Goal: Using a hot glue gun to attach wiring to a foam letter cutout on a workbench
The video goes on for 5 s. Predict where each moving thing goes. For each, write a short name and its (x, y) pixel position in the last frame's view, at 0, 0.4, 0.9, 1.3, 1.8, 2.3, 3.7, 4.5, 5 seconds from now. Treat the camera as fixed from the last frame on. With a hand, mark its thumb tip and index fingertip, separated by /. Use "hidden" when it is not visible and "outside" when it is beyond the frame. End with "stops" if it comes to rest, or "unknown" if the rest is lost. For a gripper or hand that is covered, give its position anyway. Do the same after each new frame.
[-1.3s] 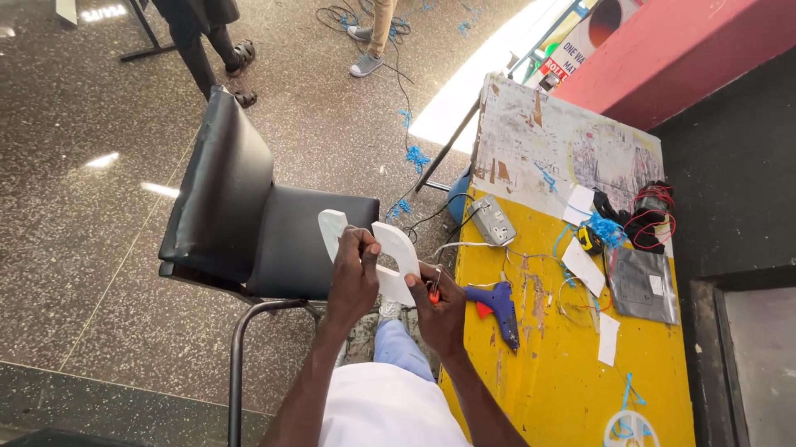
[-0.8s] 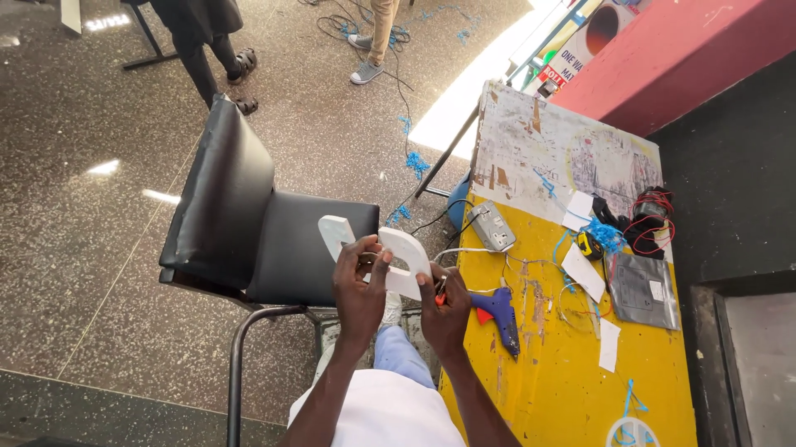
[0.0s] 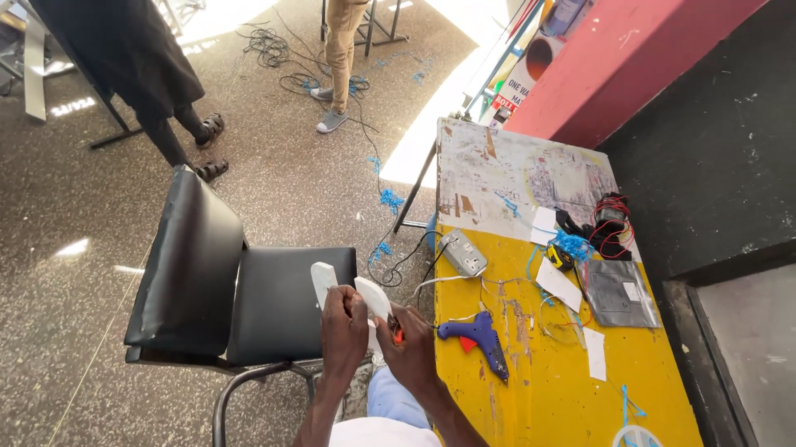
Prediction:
white foam letter cutout: (369, 329) (376, 330) (377, 330) (400, 301) (382, 315) (383, 329) (388, 361) (388, 354) (371, 339)
small orange-handled cutting tool: (398, 333) (410, 328) (406, 337) (451, 306) (438, 310) (421, 310) (409, 319) (406, 310) (382, 292)
left hand: (355, 301)/(357, 306) (371, 299)/(375, 295) (364, 306)/(365, 311) (396, 324)/(394, 331) (379, 277)/(382, 270) (384, 291)/(383, 287) (372, 323)/(372, 320) (365, 317)/(365, 314) (346, 297)/(342, 303)
right hand: (378, 320)/(382, 309) (390, 315)/(393, 317) (385, 322)/(389, 318) (433, 289)/(435, 296) (419, 294)/(418, 297) (398, 302)/(400, 302) (388, 319)/(390, 323) (381, 313)/(389, 320) (360, 298)/(378, 304)

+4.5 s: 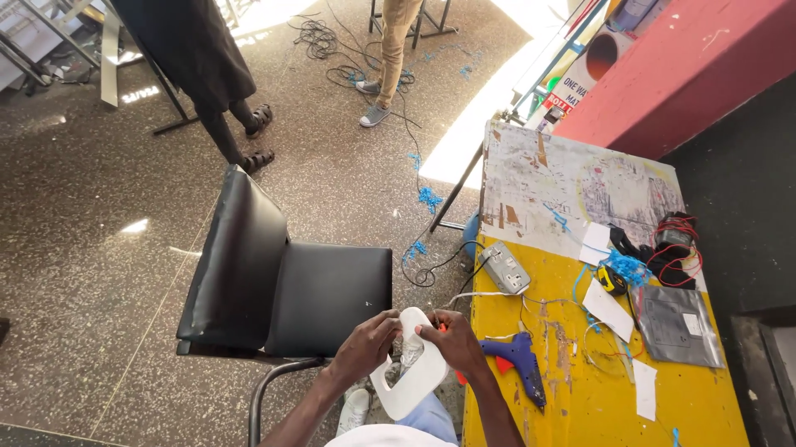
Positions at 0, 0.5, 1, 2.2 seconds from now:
white foam letter cutout: (420, 372) (404, 354) (393, 318) (356, 348)
small orange-handled cutting tool: (442, 328) (418, 306) (391, 278) (412, 333)
left hand: (399, 332)/(399, 328) (381, 308)/(376, 314) (361, 298)/(361, 301) (342, 305)/(347, 288)
right hand: (416, 329)/(423, 336) (395, 311)/(413, 319) (373, 293)/(374, 294) (379, 331)/(382, 325)

